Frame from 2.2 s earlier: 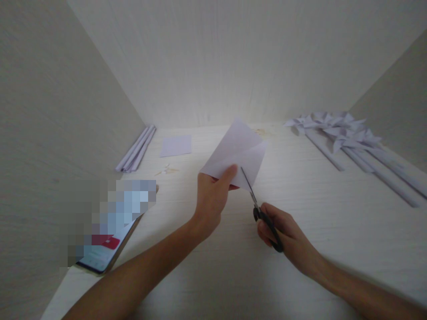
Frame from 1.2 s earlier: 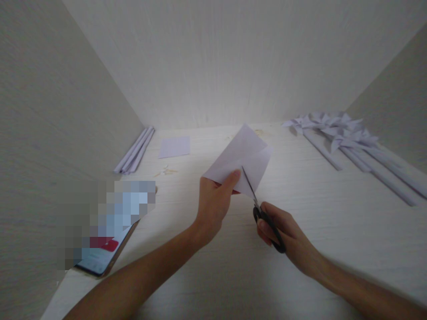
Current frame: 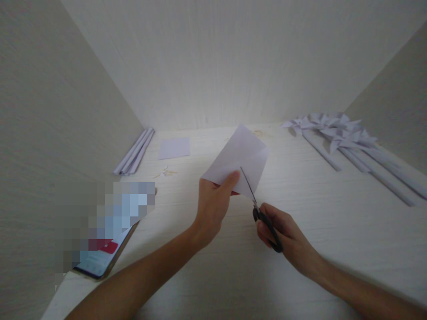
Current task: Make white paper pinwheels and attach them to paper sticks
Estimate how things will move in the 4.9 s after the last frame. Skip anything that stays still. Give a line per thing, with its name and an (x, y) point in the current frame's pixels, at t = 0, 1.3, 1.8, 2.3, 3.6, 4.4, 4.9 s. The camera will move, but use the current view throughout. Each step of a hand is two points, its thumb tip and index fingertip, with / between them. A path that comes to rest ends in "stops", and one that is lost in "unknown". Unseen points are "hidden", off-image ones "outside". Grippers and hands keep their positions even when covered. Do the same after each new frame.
creased white paper square: (240, 160) (246, 160) (217, 142) (225, 147) stops
black-handled scissors: (256, 206) (263, 199) (254, 210) stops
left hand: (241, 170)/(241, 169) (247, 176)/(245, 171) (228, 157)/(223, 154) (234, 162)/(232, 159) stops
right hand: (254, 219)/(266, 231) (262, 210)/(266, 221) (252, 222)/(265, 231) stops

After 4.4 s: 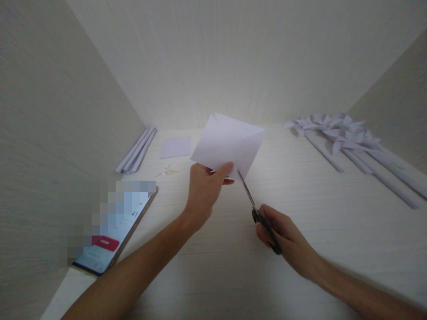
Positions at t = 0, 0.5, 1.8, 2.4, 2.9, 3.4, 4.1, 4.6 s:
creased white paper square: (227, 146) (227, 146) (237, 154) (237, 154) (237, 153) (243, 157) (242, 157) (248, 155)
black-handled scissors: (255, 208) (255, 208) (257, 207) (257, 206) (257, 206) (258, 205) (257, 204) (263, 202)
left hand: (237, 162)/(232, 156) (236, 161)/(233, 156) (245, 170)/(242, 168) (245, 170)/(241, 167) (246, 170)/(242, 167) (249, 175)/(247, 173) (245, 171)/(241, 168) (235, 161)/(234, 163)
right hand: (253, 220)/(266, 232) (253, 220)/(267, 232) (255, 218)/(267, 231) (254, 218)/(266, 230) (255, 218)/(267, 230) (256, 216)/(267, 229) (255, 216)/(265, 229) (264, 213)/(267, 224)

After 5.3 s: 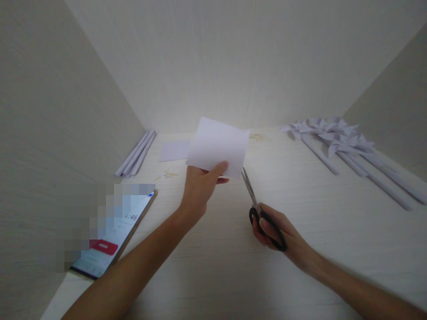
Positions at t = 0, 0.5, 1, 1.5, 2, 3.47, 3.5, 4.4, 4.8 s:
creased white paper square: (218, 148) (222, 147) (223, 148) (224, 147) (225, 147) (226, 147) (226, 147) (234, 154) (234, 155)
left hand: (229, 161)/(223, 151) (232, 163)/(228, 154) (234, 164)/(228, 154) (235, 163)/(230, 155) (235, 164)/(230, 156) (237, 164)/(230, 156) (237, 164)/(230, 156) (244, 171)/(240, 162) (243, 170)/(240, 162)

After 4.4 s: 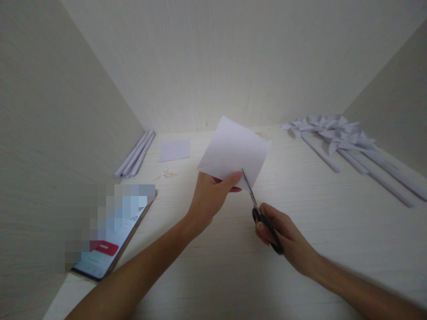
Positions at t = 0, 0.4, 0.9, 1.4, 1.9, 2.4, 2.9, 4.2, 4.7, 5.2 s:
creased white paper square: (234, 153) (234, 154) (233, 153) (235, 155) (238, 157) (240, 159) (239, 159) (229, 180) stops
black-handled scissors: (256, 207) (256, 207) (257, 207) (256, 207) (256, 205) (257, 205) (257, 205) (277, 182) (267, 184) (269, 183)
left hand: (245, 170)/(240, 161) (244, 169)/(240, 161) (244, 171)/(240, 162) (245, 173)/(241, 167) (248, 176)/(244, 175) (248, 178)/(246, 176) (249, 177)/(245, 176) (241, 195)/(236, 191) (239, 196)/(234, 199) (242, 197)/(238, 193)
right hand: (255, 220)/(266, 231) (254, 221)/(268, 231) (254, 219)/(267, 230) (253, 220)/(266, 230) (255, 219)/(265, 230) (256, 216)/(266, 229) (254, 218)/(265, 228) (258, 190)/(262, 193) (246, 197)/(257, 197) (248, 196)/(258, 195)

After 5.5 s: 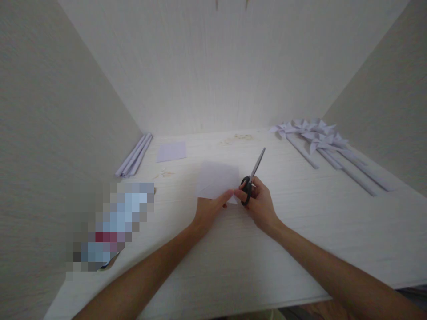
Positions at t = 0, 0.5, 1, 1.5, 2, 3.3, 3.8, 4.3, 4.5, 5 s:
creased white paper square: (218, 182) (213, 178) (214, 178) (216, 177) (217, 177) (218, 179) (218, 180) (198, 172) (191, 171) (192, 171)
black-handled scissors: (251, 178) (258, 175) (250, 182) (251, 184) (250, 183) (250, 181) (250, 182) (233, 192) (230, 198) (230, 199)
left hand: (232, 190)/(228, 194) (224, 185)/(219, 182) (226, 184)/(220, 182) (228, 185)/(223, 186) (228, 186)/(223, 188) (230, 188)/(227, 189) (230, 187)/(227, 189) (211, 174)/(214, 175) (205, 170)/(207, 171) (206, 170)/(207, 171)
right hand: (233, 190)/(245, 188) (241, 183)/(249, 185) (231, 197)/(241, 191) (230, 197)/(241, 192) (230, 196)/(240, 190) (231, 193)/(242, 191) (231, 194)/(243, 192) (231, 202)/(235, 208) (228, 207)/(236, 216) (228, 210)/(241, 217)

